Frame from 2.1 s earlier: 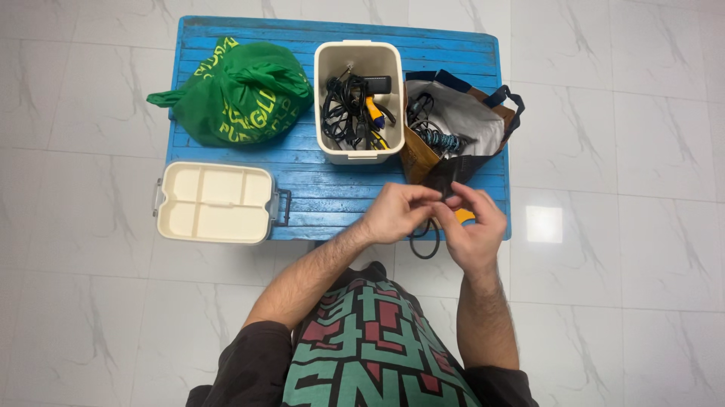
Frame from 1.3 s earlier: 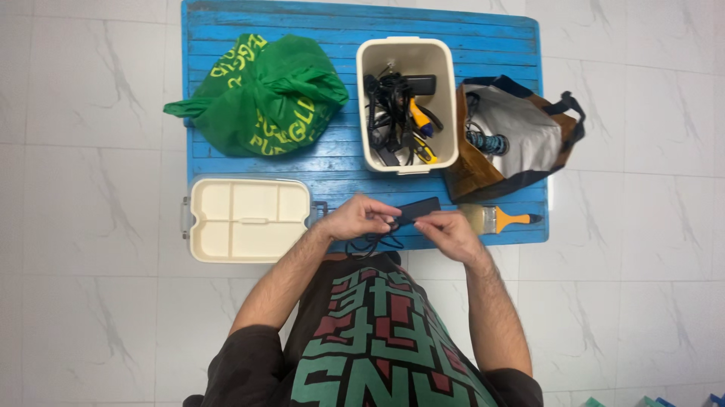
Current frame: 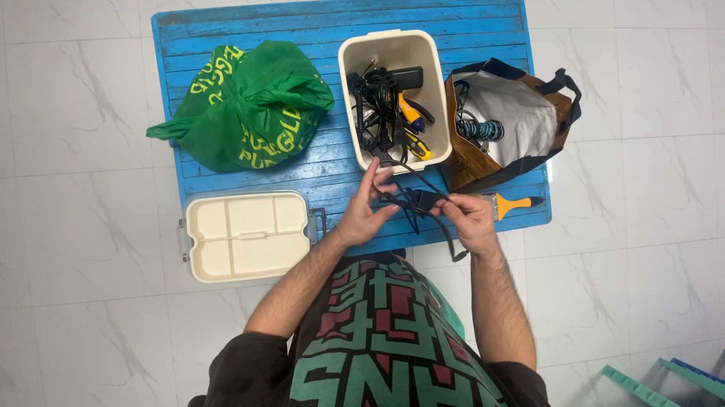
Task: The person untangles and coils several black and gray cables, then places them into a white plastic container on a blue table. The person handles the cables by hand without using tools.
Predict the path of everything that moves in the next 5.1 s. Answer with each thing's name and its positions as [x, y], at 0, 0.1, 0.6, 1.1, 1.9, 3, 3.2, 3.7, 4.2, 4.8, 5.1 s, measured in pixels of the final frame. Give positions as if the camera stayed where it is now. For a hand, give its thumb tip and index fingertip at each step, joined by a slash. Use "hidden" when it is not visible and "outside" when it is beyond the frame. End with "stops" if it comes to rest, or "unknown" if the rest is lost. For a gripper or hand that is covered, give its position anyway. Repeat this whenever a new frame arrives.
black power adapter with cable: [421, 201] [421, 205] [438, 204] [450, 215] [452, 210] [473, 212] [468, 207] [445, 198] [420, 205] [445, 213] [432, 200]
left hand: [397, 206]/[377, 157] [400, 203]/[375, 151] [383, 166]/[391, 176] [435, 237]/[436, 205] [416, 168]/[421, 176] [464, 219]/[463, 189] [467, 222]/[438, 177] [447, 198]/[451, 200] [430, 224]/[413, 217] [381, 184]/[381, 186] [352, 169]/[355, 162]
right hand: [446, 204]/[440, 204] [447, 204]/[441, 205] [541, 211]/[518, 228] [548, 193]/[529, 198] [484, 221]/[495, 217] [626, 235]/[584, 257] [621, 230]/[582, 258] [432, 232]/[440, 222] [439, 210]/[432, 216] [521, 211]/[504, 221] [612, 242]/[585, 258]

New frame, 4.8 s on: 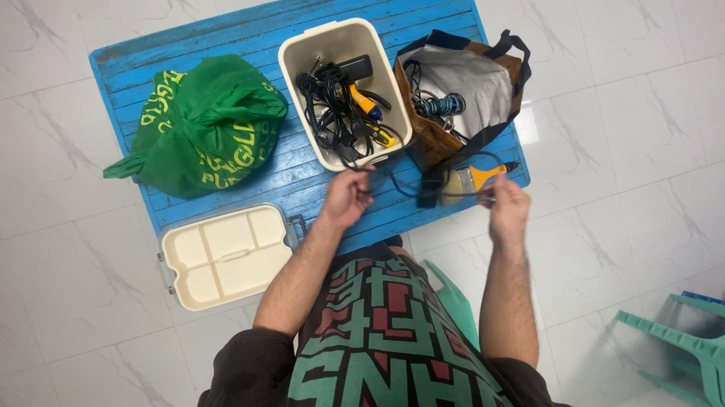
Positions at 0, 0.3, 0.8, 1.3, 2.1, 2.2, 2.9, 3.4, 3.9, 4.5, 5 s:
black power adapter with cable: [429, 190] [412, 180] [404, 179] [437, 232] [414, 193] [405, 187] [408, 192] [363, 158] [411, 180] [403, 159] [381, 139]
left hand: [361, 174]/[362, 176] [329, 164]/[329, 157] [275, 120]/[284, 138] [418, 229]/[417, 187] [318, 170]/[322, 194] [281, 156]/[302, 178] [402, 182]/[396, 198] [290, 100]/[317, 96] [420, 140]/[422, 167] [377, 102]/[381, 138] [268, 102]/[281, 126]
right hand: [503, 173]/[489, 186] [598, 185]/[575, 207] [684, 232]/[676, 248] [683, 249]/outside [517, 144]/[507, 141] [482, 134]/[467, 136] [450, 157]/[452, 151] [395, 160]/[400, 162] [434, 157]/[441, 142] [419, 115]/[417, 106] [446, 154]/[451, 155]

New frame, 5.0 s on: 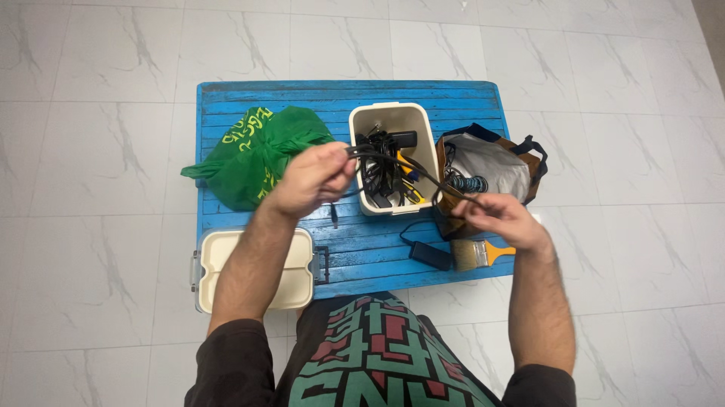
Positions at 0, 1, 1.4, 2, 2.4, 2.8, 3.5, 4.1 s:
black power adapter with cable: [419, 198] [361, 146] [352, 141] [424, 233] [423, 213] [425, 213] [386, 181] [430, 230]
left hand: [346, 153]/[350, 172] [135, 82]/[153, 95] [121, 104]/[148, 101] [428, 175]/[403, 205] [400, 150]/[413, 184] [411, 154]/[413, 183] [353, 126]/[371, 139] [433, 192]/[433, 216]
right hand: [466, 222]/[469, 224] [554, 218]/[549, 226] [500, 199]/[510, 207] [457, 245]/[463, 216] [479, 172]/[456, 187] [483, 156]/[460, 179] [405, 266]/[404, 230] [448, 197]/[462, 191]

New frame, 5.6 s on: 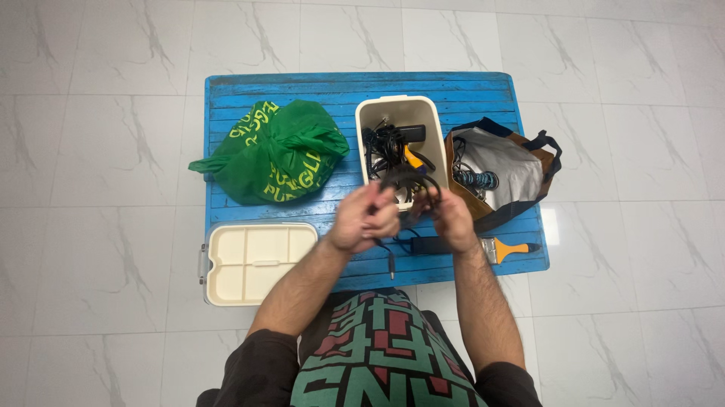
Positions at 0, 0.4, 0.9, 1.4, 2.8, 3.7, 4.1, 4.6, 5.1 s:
black power adapter with cable: [410, 201] [360, 182] [431, 248] [401, 186] [425, 241] [410, 157] [395, 164] [399, 169] [399, 169]
blue and black cable bundle: [477, 179] [477, 179] [477, 179] [477, 179] [477, 179] [477, 179] [477, 179] [466, 166] [453, 182]
left hand: [369, 176]/[376, 203] [315, 160]/[334, 173] [445, 234]/[426, 252] [369, 169]/[382, 195] [400, 209]/[403, 206] [401, 137]/[390, 146] [400, 149]/[389, 158] [426, 131]/[407, 133] [443, 170]/[430, 168]
right hand: [441, 202]/[422, 202] [406, 226]/[400, 208] [446, 250]/[453, 235] [425, 230]/[419, 223] [425, 226]/[429, 218] [421, 133]/[441, 114] [420, 153]/[421, 125] [483, 138]/[487, 138] [473, 158]/[470, 157]

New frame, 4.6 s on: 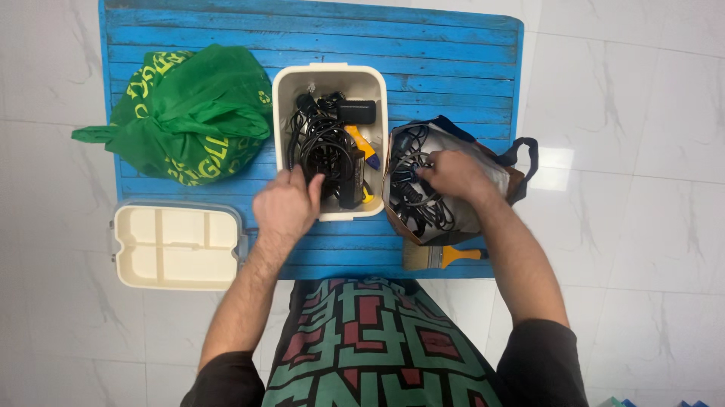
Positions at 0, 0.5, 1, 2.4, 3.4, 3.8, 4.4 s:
blue and black cable bundle: [424, 165] [419, 167] [479, 195] [427, 225] [434, 274] [455, 254] [432, 269]
gray cable with white plug: hidden hidden hidden [425, 246] [300, 185] [36, 191] [156, 219]
left hand: [319, 177]/[298, 174] [341, 225]/[328, 216] [337, 234]/[325, 220] outside [248, 177]/[268, 179] outside/[2, 248] [72, 216]/[108, 227]
right hand: [415, 170]/[428, 165] [424, 168]/[422, 163] [485, 222]/[492, 210] [397, 271]/[402, 256] [420, 289]/[422, 276] [452, 265]/[450, 250] [439, 271]/[438, 243]

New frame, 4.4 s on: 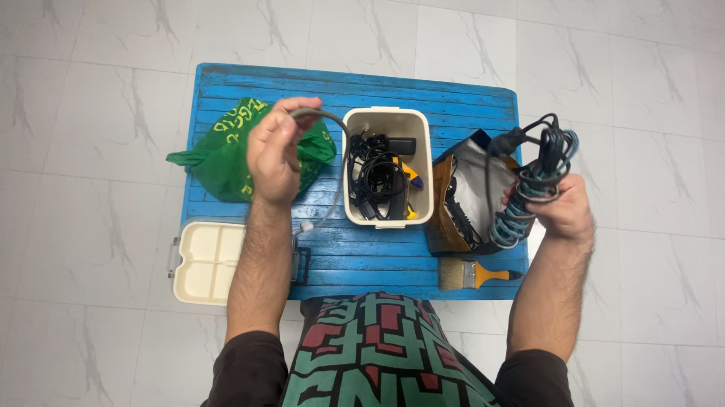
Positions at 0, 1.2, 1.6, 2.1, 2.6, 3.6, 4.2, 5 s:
blue and black cable bundle: [535, 187] [471, 199] stops
gray cable with white plug: [340, 130] [338, 119] [424, 234] [428, 197] [411, 206] [398, 225] [394, 212] [379, 206]
left hand: [285, 119]/[300, 136] [399, 159]/[411, 150] [399, 212]/[403, 211] [410, 188]/[416, 203] [397, 181]/[397, 201] [381, 214]/[383, 227] [378, 211]/[374, 192] [380, 215]/[374, 200]
right hand: [528, 207]/[526, 182] [352, 229]/[351, 227] [465, 262]/[447, 250] [448, 191]/[445, 177] [435, 188]/[424, 191] [414, 221]/[410, 220] [408, 218]/[406, 215] [480, 194]/[488, 194]

